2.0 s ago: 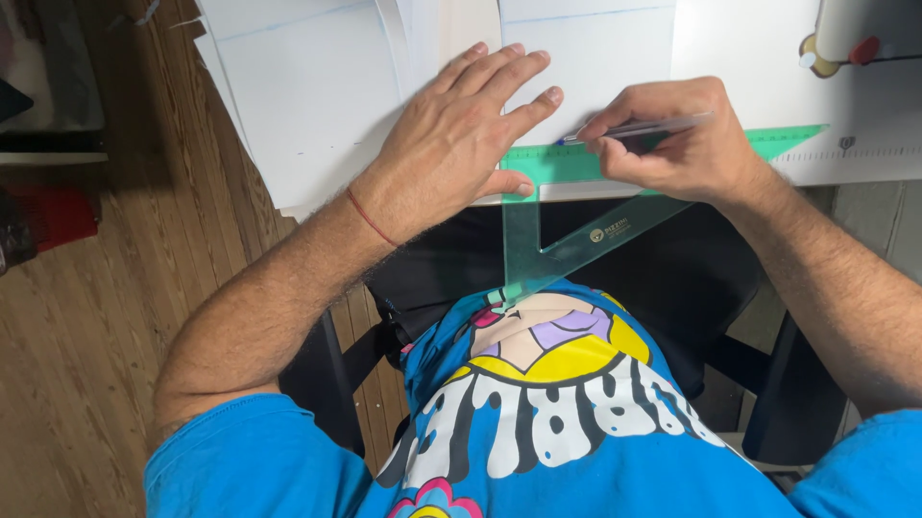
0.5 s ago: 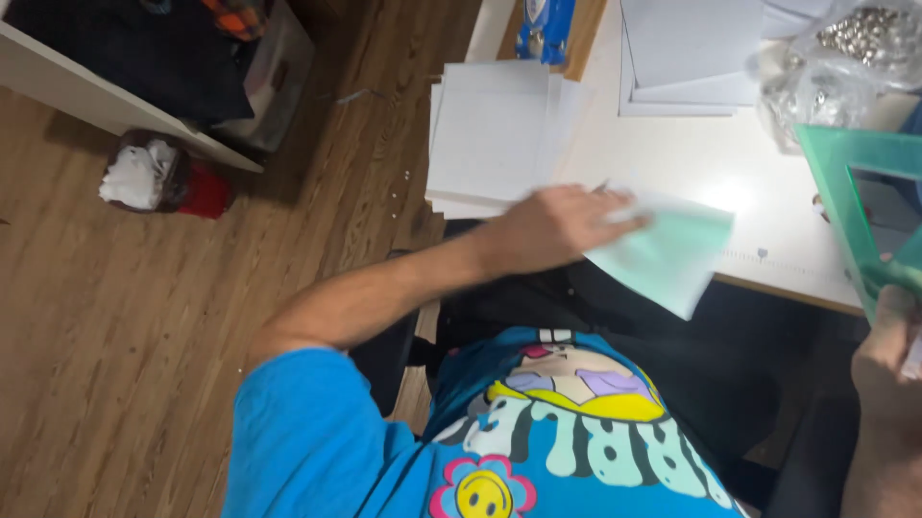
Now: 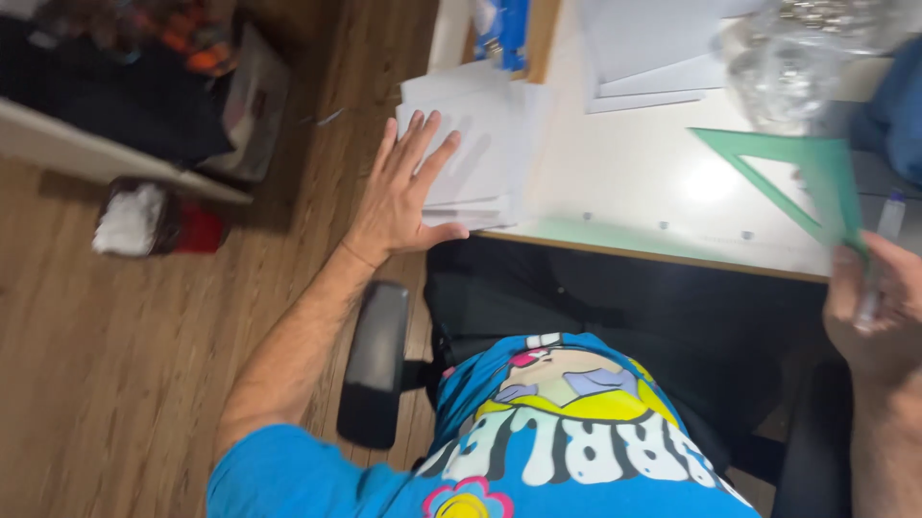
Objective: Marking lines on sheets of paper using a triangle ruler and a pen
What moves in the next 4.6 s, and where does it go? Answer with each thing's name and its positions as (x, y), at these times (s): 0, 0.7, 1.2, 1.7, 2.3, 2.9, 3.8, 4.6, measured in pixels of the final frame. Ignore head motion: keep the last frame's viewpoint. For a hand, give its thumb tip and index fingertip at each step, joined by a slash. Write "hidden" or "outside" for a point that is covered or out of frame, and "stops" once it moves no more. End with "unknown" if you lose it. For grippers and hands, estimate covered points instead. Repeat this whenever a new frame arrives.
green triangle ruler: (800, 176) (892, 161) (700, 250) (660, 246) (644, 245) (647, 243) (645, 243) (639, 246)
clear pen with blue tip: (879, 262) (919, 276) (816, 283) (752, 265) (733, 262) (737, 263) (739, 262) (661, 195)
white paper sheet: (651, 29) (672, 22) (635, 166) stops
left hand: (472, 229)/(461, 137) (622, 70)/(640, 79) (574, 189)/(592, 162) (607, 230)/(614, 162) (583, 248)/(615, 163) stops
right hand: (847, 250)/(860, 235) (884, 246)/(895, 238) (772, 262)/(774, 258) (722, 270)/(713, 250) (716, 274)/(698, 249) (718, 271)/(702, 249) (705, 281)/(704, 245) (640, 199)/(633, 196)

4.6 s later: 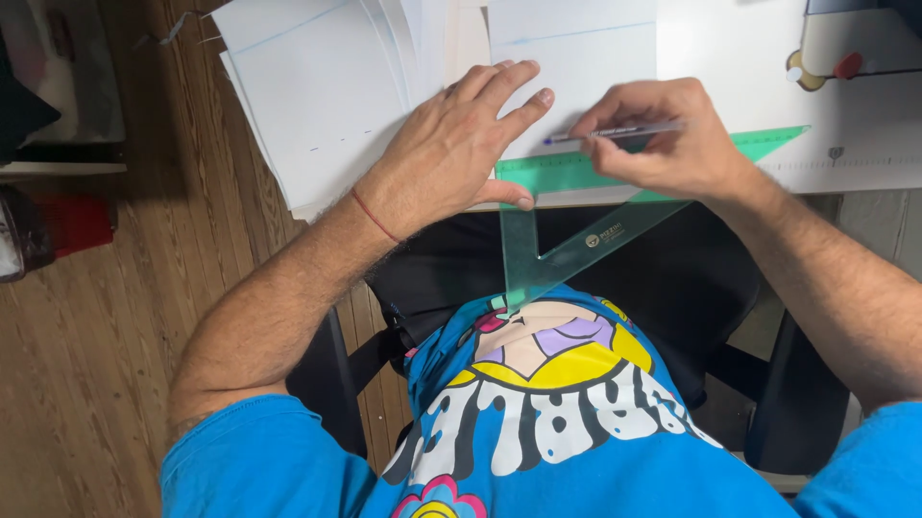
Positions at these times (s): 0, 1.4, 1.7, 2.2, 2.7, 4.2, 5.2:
green triangle ruler: (595, 199) (595, 200) (594, 199) (598, 195) (597, 196) (861, 68) (764, 197)
clear pen with blue tip: (617, 132) (625, 134) (623, 137) (740, 100) (692, 133) (900, 249) (919, 230)
white paper sheet: (575, 91) (575, 91) (575, 91) (575, 91) (575, 91) (239, 78) (318, 80)
left hand: (527, 207)/(546, 92) (527, 207)/(546, 91) (525, 206)/(545, 92) (527, 207)/(547, 91) (525, 207)/(546, 91) (222, 324)/(197, 234) outside
right hand: (590, 142)/(581, 137) (595, 141)/(582, 142) (591, 146)/(581, 147) (693, 100)/(675, 108) (657, 140)/(648, 139) (883, 167)/(866, 128) (855, 219)/(877, 182)

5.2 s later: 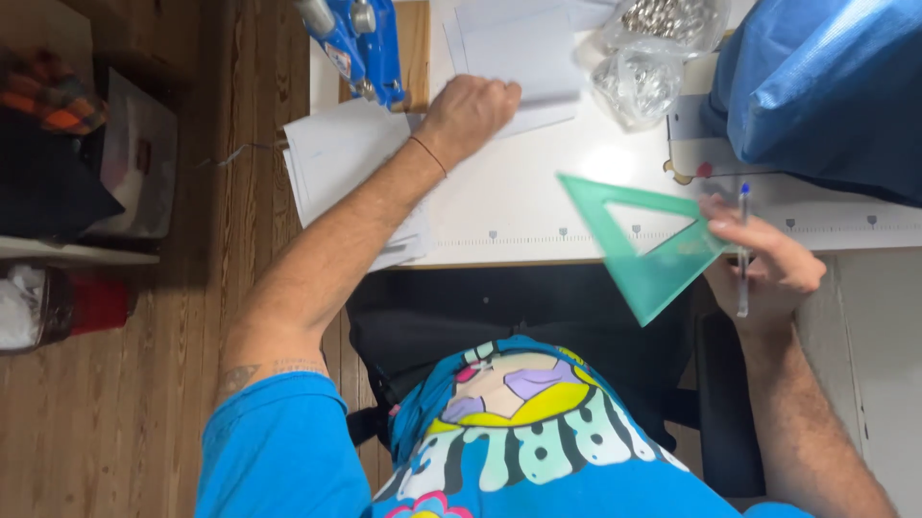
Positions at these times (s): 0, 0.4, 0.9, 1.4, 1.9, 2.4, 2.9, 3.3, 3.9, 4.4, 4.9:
green triangle ruler: (648, 235) (629, 240) (533, 256) (543, 249) stops
clear pen with blue tip: (743, 249) (732, 254) (610, 271) (616, 261) (614, 260) (612, 258) (613, 256) (613, 255) (614, 255) (607, 195) (604, 200)
white paper sheet: (521, 55) (518, 175) (515, 178) (522, 170) stops
left hand: (493, 84)/(495, 105) (510, 258)/(501, 211) (515, 175)/(522, 170) (466, 264)/(524, 164) (471, 260)/(524, 164) (471, 260)/(524, 164) (477, 251)/(523, 163) stops
right hand: (703, 243)/(714, 222) (695, 238)/(706, 228) (593, 263)/(584, 253) (605, 254)/(586, 248) (604, 256)/(583, 247) (603, 258)/(582, 246) (602, 257)/(583, 244) (599, 257)/(584, 244) (596, 258)/(584, 243) (591, 195)/(580, 184) (587, 203)/(575, 203)

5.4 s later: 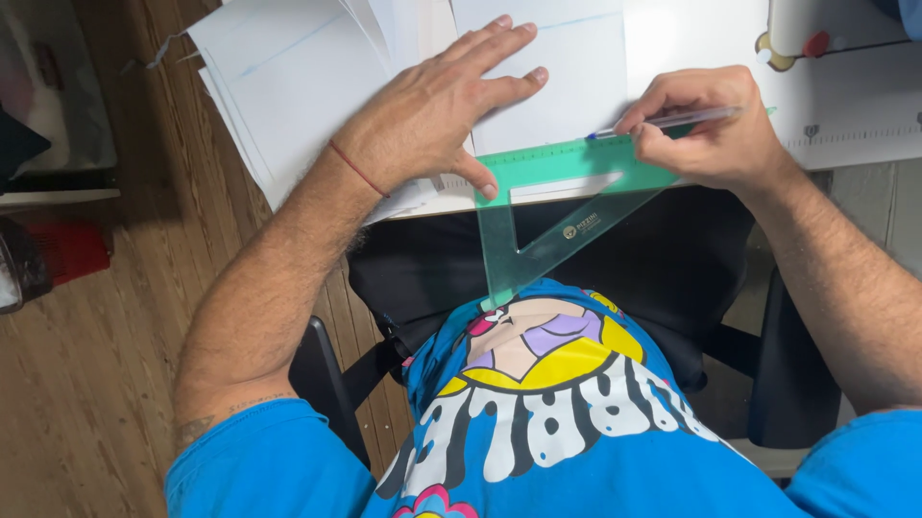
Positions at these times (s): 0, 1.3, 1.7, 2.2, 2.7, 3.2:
green triangle ruler: (572, 190) (576, 191) (855, 225) (799, 143) (687, 163) (705, 149)
clear pen with blue tip: (664, 122) (622, 169) outside (855, 246) (806, 171) (812, 150)
white paper sheet: (545, 86) (545, 86) (545, 109) (470, 165) (305, 118) (313, 120)
white paper sheet: hidden outside outside outside outside (547, 32)
left hand: (489, 198)/(545, 77) (492, 197)/(549, 70) (567, 174)/(575, 81) (296, 259)/(328, 226) (423, 230)/(366, 152) (542, 188)/(548, 104)
right hand: (641, 131)/(620, 130) (610, 232)/(581, 174) (841, 201)/(848, 183) (823, 169)/(842, 159) (796, 153)/(737, 155) (803, 148)/(748, 134)

